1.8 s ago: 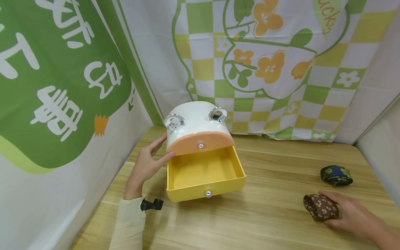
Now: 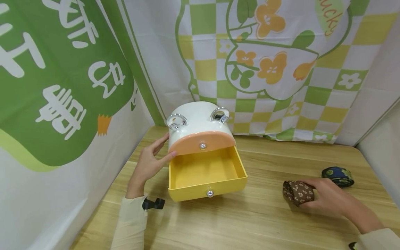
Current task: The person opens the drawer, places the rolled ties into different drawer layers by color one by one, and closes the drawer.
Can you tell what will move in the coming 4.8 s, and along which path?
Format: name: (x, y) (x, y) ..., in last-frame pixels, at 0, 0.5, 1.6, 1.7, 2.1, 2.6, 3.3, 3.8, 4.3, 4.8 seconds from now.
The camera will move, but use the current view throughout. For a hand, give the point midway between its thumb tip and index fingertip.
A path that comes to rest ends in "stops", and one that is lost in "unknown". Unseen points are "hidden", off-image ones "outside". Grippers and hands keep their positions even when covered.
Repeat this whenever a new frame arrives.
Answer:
brown floral rolled tie: (298, 192) (276, 176) (256, 149) (253, 149) (237, 151) (227, 156) (220, 160) (217, 163) (214, 166) (212, 168)
right hand: (288, 192) (269, 176) (249, 150) (246, 150) (232, 153) (222, 157) (215, 161) (212, 163) (210, 168) (207, 169)

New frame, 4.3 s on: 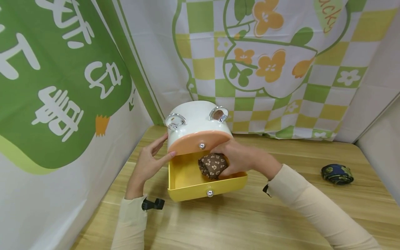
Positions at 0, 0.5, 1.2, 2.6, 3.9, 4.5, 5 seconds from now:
right hand: (209, 167) (207, 169) (206, 173) (211, 173) (209, 189) (210, 195) (207, 194)

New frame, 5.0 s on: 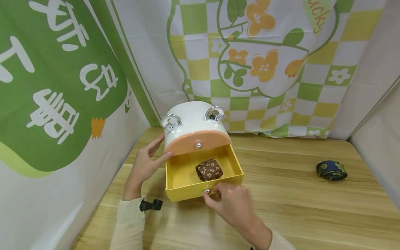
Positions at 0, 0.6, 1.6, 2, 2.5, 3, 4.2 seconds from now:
yellow drawer: (202, 179) (203, 179) (201, 177) (200, 174) (199, 171) (199, 167) (197, 160)
right hand: (204, 193) (203, 196) (201, 192) (200, 186) (200, 181) (200, 176) (198, 167)

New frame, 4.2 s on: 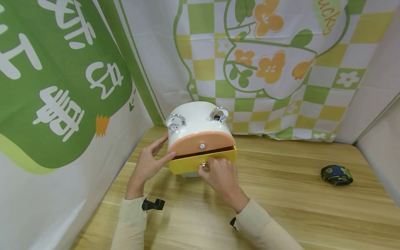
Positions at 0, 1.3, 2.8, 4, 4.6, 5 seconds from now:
grey-green drawer: (192, 175) (192, 175) (192, 175) (197, 171) (200, 172) (202, 174)
right hand: (201, 168) (200, 165) (201, 168) (200, 176) (201, 178) (202, 181)

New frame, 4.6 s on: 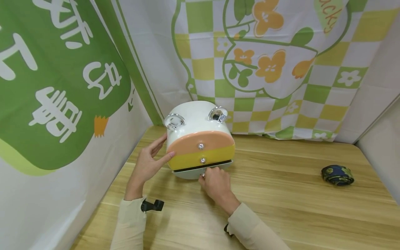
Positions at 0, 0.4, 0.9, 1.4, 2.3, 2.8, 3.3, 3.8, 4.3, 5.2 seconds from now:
grey-green drawer: (199, 172) (201, 174) (202, 177) (204, 180) (205, 184) stops
right hand: (201, 179) (201, 182) (203, 186) (204, 193) (206, 203) (228, 204) (276, 204) (323, 202) (335, 185) (327, 179)

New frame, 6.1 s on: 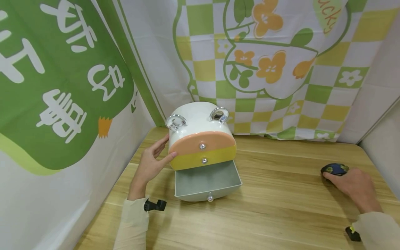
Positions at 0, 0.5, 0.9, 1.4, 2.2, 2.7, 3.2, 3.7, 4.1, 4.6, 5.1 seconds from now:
navy and green patterned rolled tie: (334, 170) (335, 164) (331, 160) (321, 155) (288, 153) (264, 157) (241, 164) (223, 169) (216, 171) (211, 174) (209, 176)
right hand: (329, 177) (329, 169) (325, 167) (315, 163) (281, 158) (257, 163) (237, 169) (217, 170) (209, 171) (203, 173) (202, 176)

